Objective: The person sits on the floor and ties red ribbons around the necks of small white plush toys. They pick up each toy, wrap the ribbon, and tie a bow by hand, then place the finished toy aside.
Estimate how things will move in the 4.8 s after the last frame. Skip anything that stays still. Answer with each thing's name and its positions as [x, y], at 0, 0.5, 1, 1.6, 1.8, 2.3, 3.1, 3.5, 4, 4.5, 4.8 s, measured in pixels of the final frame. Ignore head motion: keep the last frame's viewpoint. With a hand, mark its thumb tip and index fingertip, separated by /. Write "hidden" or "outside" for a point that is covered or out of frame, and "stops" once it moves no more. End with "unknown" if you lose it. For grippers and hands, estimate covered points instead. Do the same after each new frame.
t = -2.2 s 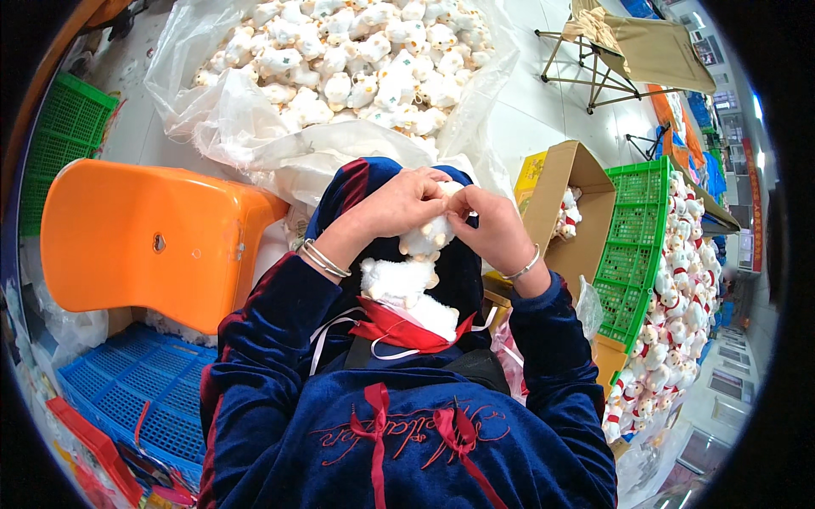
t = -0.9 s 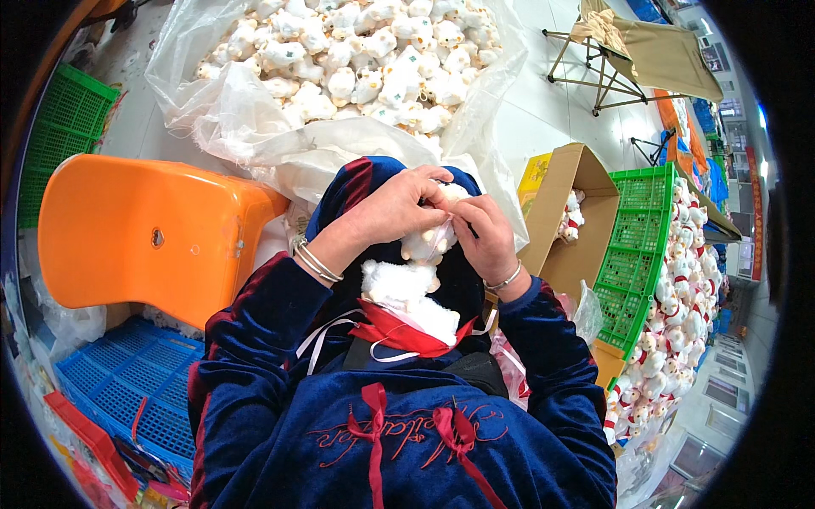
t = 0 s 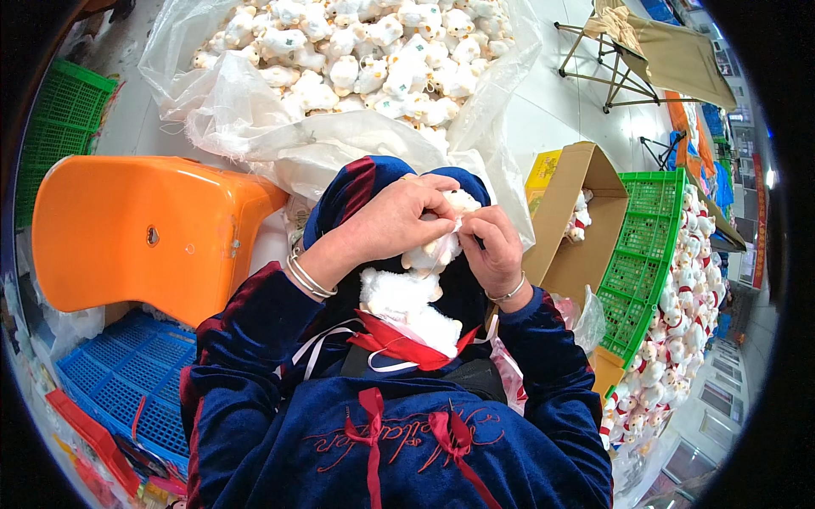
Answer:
left hand: [449, 229]/[449, 225] [449, 226]/[448, 225] [447, 224]/[445, 223] [445, 223]/[444, 217] [447, 222]/[446, 214] [431, 223]/[426, 214] [436, 213]/[436, 205] [438, 228]/[429, 225] [429, 240]/[420, 229] [439, 215]/[420, 229] [442, 220]/[426, 232]
right hand: [457, 230]/[465, 228] [455, 232]/[463, 228] [455, 231]/[458, 225] [454, 231]/[457, 225] [453, 231]/[457, 225] [456, 231]/[463, 227] [475, 224]/[464, 228] [470, 254]/[463, 243] [445, 241]/[455, 236] [439, 239]/[452, 234] [458, 229]/[456, 236]

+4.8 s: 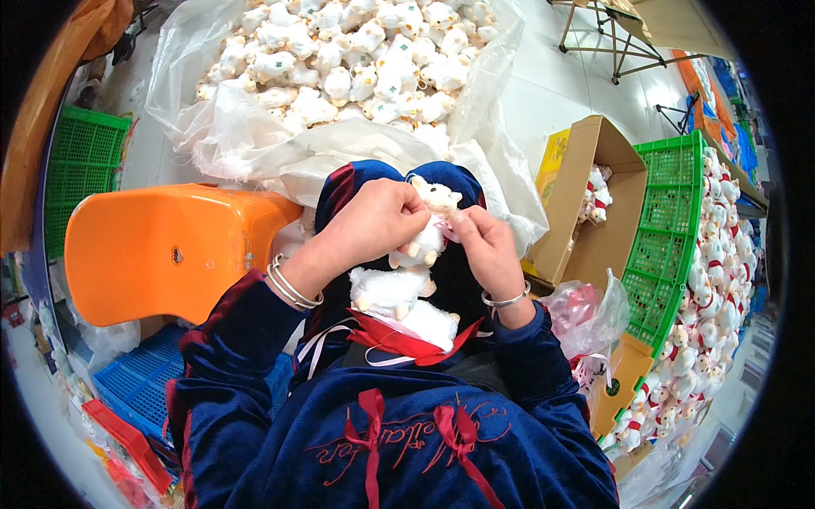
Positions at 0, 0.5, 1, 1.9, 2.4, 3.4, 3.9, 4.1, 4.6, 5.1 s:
left hand: [427, 215]/[414, 229] [429, 213]/[423, 223] [430, 221]/[426, 223] [433, 220]/[423, 226] [435, 221]/[424, 228] [435, 222]/[427, 231] [435, 224]/[424, 231] [431, 219]/[421, 227] [427, 230]/[418, 237] [423, 232]/[415, 235]
right hand: [447, 222]/[448, 229] [445, 229]/[452, 240] [456, 229]/[461, 227] [454, 225]/[459, 215] [467, 229]/[453, 251] [467, 228]/[462, 232] [449, 226]/[449, 235] [454, 226]/[454, 231] [450, 229]/[451, 238] [449, 228]/[447, 235]

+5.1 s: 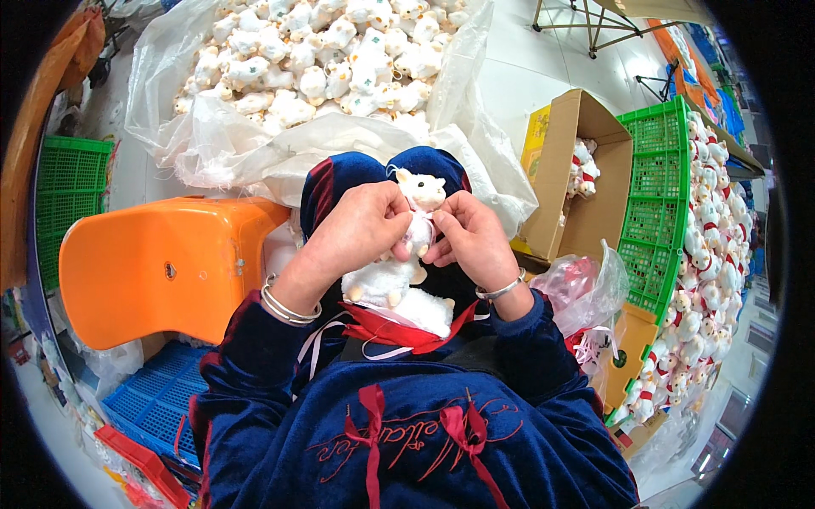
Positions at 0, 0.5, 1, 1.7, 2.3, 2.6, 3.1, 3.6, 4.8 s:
white plush toy: [419, 214] [418, 218] [418, 219] [413, 219] [413, 218] [412, 217] [409, 219] [408, 219] [403, 205]
left hand: [409, 218]/[402, 223] [413, 217]/[410, 228] [416, 219]/[408, 230] [405, 215]/[403, 228] [408, 214]/[402, 225] [407, 214]/[402, 224] [400, 219]/[398, 230] [400, 215]/[397, 227] [395, 202]/[383, 200]
right hand: [435, 212]/[434, 219] [435, 217]/[436, 224] [435, 215]/[431, 221] [424, 232]/[419, 230] [413, 229]/[417, 231] [419, 224]/[420, 235] [426, 220]/[422, 236] [423, 222]/[422, 237] [404, 222]/[421, 201]

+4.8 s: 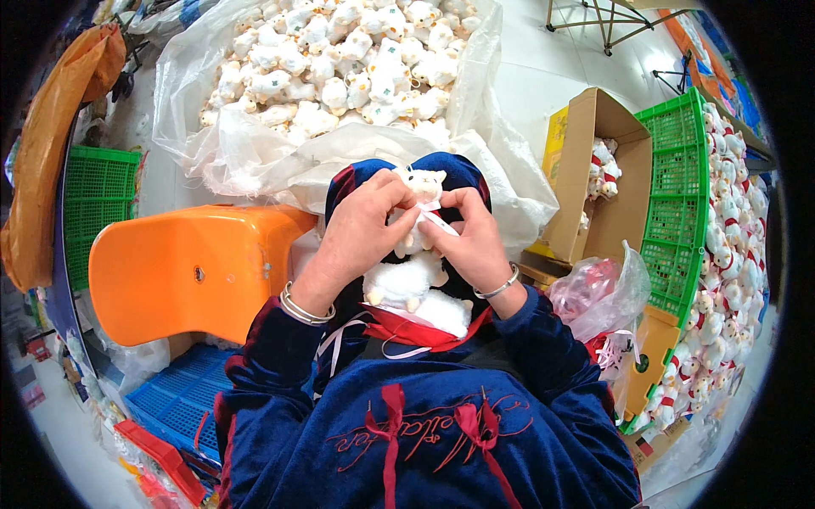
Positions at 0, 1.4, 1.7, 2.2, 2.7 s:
white plush toy: [420, 210] [421, 216] [420, 217] [621, 167] hidden
pale pink ribbon with red fabric: [428, 213] [420, 218] [421, 223] [614, 171] hidden
left hand: [412, 207]/[400, 205] [415, 220]/[398, 215] [408, 223]/[400, 222] [375, 219]/[377, 203] [368, 225]/[371, 220]
right hand: [421, 225]/[438, 205] [426, 224]/[437, 228] [424, 227]/[439, 212] [618, 173]/[640, 160] [452, 319]/[457, 300]

